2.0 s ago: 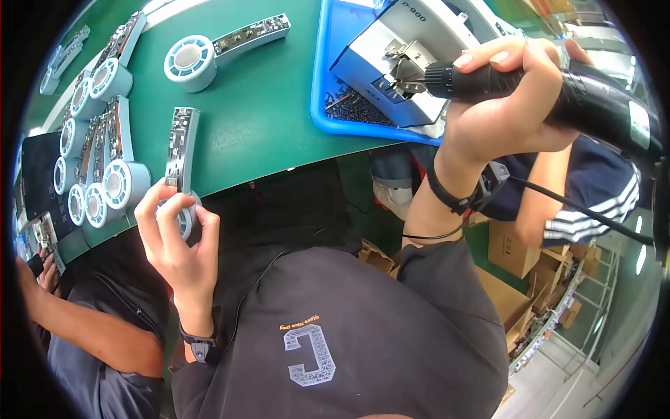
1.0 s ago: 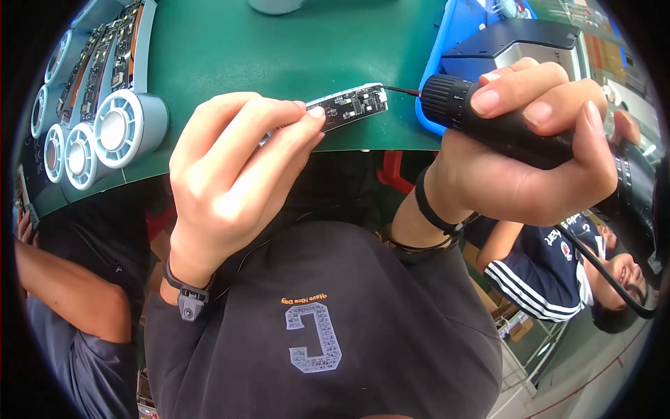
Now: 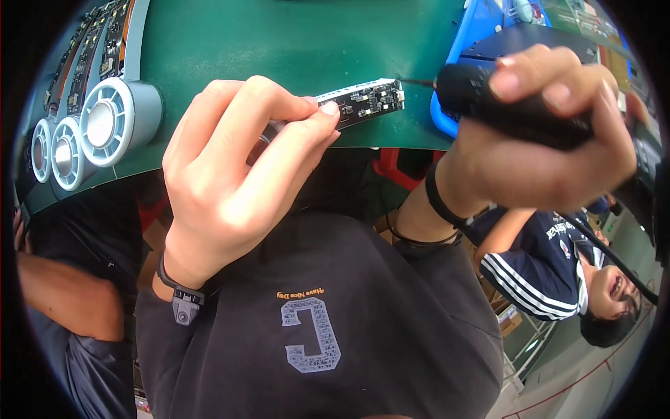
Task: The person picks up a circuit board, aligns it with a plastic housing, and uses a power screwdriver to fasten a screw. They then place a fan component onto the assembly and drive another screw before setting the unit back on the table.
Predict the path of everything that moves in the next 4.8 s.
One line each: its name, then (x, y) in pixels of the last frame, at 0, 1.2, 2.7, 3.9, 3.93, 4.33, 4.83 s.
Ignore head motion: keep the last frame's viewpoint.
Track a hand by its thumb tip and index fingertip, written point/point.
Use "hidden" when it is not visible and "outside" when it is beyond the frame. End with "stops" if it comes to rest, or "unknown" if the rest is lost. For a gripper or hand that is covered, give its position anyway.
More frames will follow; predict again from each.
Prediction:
black electric screwdriver: (550, 117) (558, 254) (560, 191) (531, 139) (530, 139) (535, 130) (576, 238)
light blue handheld fan housing with circuit board: (319, 113) (323, 114) (321, 118) (321, 118) (320, 119) (321, 118) (325, 128)
left hand: (308, 122)/(323, 110) (307, 126)/(327, 98) (303, 126)/(321, 101) (308, 129)/(325, 101) (309, 129)/(325, 102) (312, 131)/(330, 103) (306, 137)/(333, 114)
right hand: (613, 139)/(588, 100) (585, 286)/(585, 260) (620, 239)/(588, 215) (612, 184)/(589, 136) (611, 179)/(593, 136) (609, 157)/(606, 133) (608, 289)/(607, 262)

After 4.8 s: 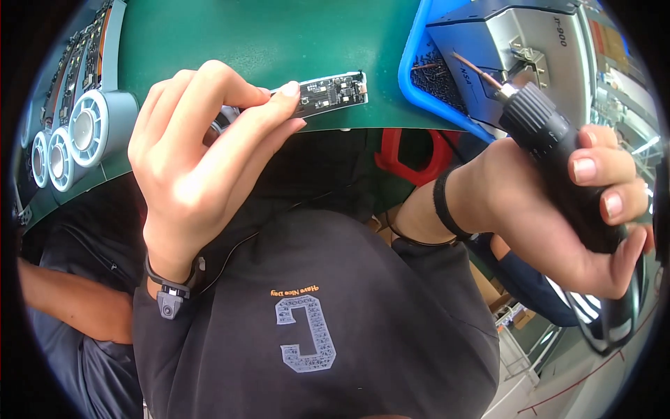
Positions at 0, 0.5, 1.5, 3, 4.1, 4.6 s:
black electric screwdriver: (581, 194) (557, 195) (492, 169) (510, 240) (514, 149) (503, 158)
light blue handheld fan housing with circuit board: (285, 103) (293, 103) (280, 113) (264, 99) (264, 109) (263, 117)
left hand: (271, 116)/(286, 87) (284, 118)/(296, 88) (321, 132)/(346, 84) (272, 112)/(289, 77) (312, 104)/(338, 80) (308, 111)/(333, 89)
right hand: (626, 253)/(621, 218) (625, 227)/(627, 179) (554, 179)/(526, 158) (522, 329)/(533, 282) (612, 233)/(604, 187) (589, 257)/(578, 209)

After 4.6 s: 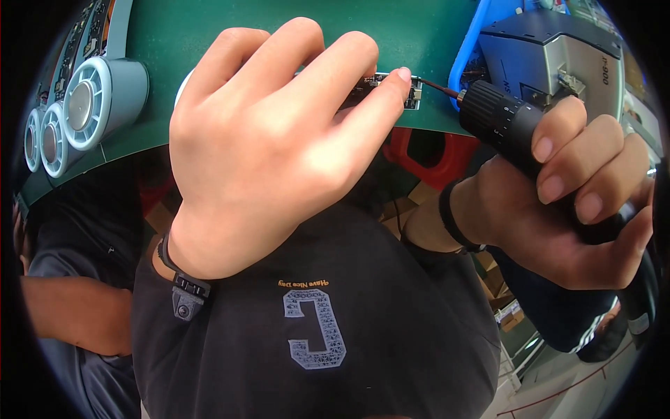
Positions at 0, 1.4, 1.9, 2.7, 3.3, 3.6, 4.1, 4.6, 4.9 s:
black electric screwdriver: (571, 183) (577, 163) (562, 245) (620, 230) (635, 187) (598, 231) (562, 241) (552, 257) (555, 257)
light blue handheld fan housing with circuit board: (309, 96) (293, 86) (319, 90) (337, 94) (326, 100) (324, 97) (326, 106) (334, 106) (339, 106)
left hand: (355, 94)/(389, 72) (346, 94)/(381, 74) (340, 108)/(413, 77) (379, 206)/(382, 187) (304, 114)/(318, 76) (298, 111)/(315, 71) (306, 118)/(323, 77) unknown
right hand: (625, 294)/(629, 252) (655, 233)/(633, 214) (596, 295)/(598, 259) (641, 305)/(651, 259) unknown

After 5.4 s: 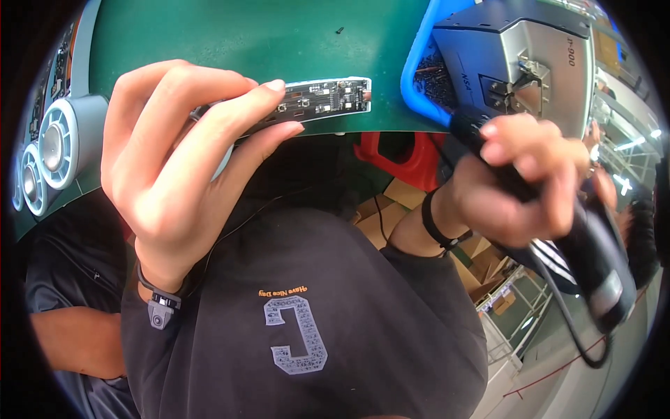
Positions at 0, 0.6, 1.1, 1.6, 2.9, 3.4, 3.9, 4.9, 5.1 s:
black electric screwdriver: (550, 199) (608, 229) (626, 226) (605, 226) (525, 193) (514, 188) (585, 228) (529, 152) (513, 144)
light blue handheld fan housing with circuit board: (274, 107) (279, 107) (253, 109) (267, 107) (265, 108) (267, 108) (263, 105) stops
left hand: (256, 123)/(265, 84) (262, 121)/(267, 84) (248, 120)/(250, 86) (258, 120)/(264, 84) (256, 124)/(258, 86) (255, 123)/(261, 86) (245, 121)/(256, 79) (278, 110)/(230, 18) (279, 109)/(243, 24)
right hand: (584, 255)/(593, 232) (642, 276)/(629, 255) (651, 249)/(643, 214) (639, 251)/(622, 234) (616, 229)/(621, 207) (602, 198)/(609, 171) (623, 257)/(619, 240) (637, 299)/(624, 266) (637, 306)/(612, 266)

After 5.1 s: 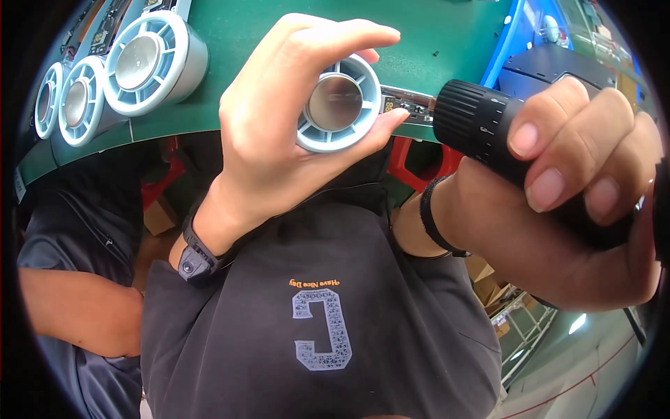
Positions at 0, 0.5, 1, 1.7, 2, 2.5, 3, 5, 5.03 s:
black electric screwdriver: (560, 170) (580, 217) (599, 244) (598, 276) (544, 280) (574, 211) (585, 235) (609, 268) (607, 266)
light blue handheld fan housing with circuit board: (375, 105) (386, 104) (396, 103) (424, 107) (424, 107) (374, 102) (378, 105) (377, 99) (376, 99)
left hand: (374, 109)/(386, 29) (387, 120)/(395, 56) (413, 131)/(424, 94) (458, 147)/(457, 124) (404, 143)/(395, 132) (352, 110)/(385, 44) (367, 113)/(396, 60) (400, 114)/(412, 30) (394, 111)/(405, 32)

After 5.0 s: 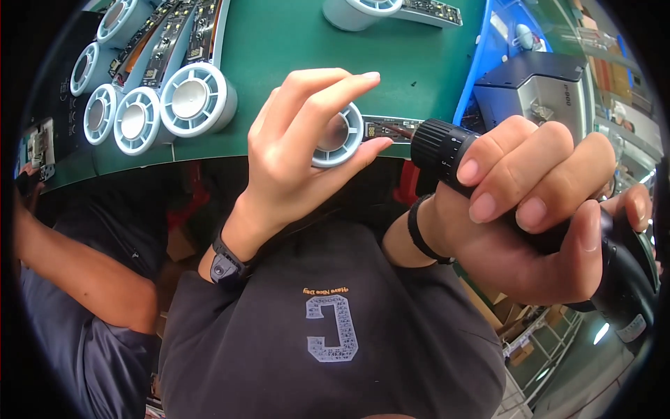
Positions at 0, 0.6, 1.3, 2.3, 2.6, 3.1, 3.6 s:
black electric screwdriver: (539, 209) (523, 186) (569, 164) (580, 188) (528, 212) (508, 192) (488, 179)
light blue handheld fan housing with circuit board: (364, 130) (367, 132) (359, 130) (360, 115) (369, 115) (374, 117) (374, 119)
left hand: (380, 138)/(375, 80) (377, 138)/(381, 88) (371, 139)/(375, 95) (362, 123)/(364, 74) (374, 127)/(385, 84) (372, 130)/(396, 90) (359, 128)/(396, 93)
right hand: (595, 243)/(644, 195) (557, 191)/(625, 140) (549, 143)/(587, 106) (623, 202)/(616, 197) (598, 207)/(574, 205) (580, 220)/(543, 216) (560, 200)/(582, 182)

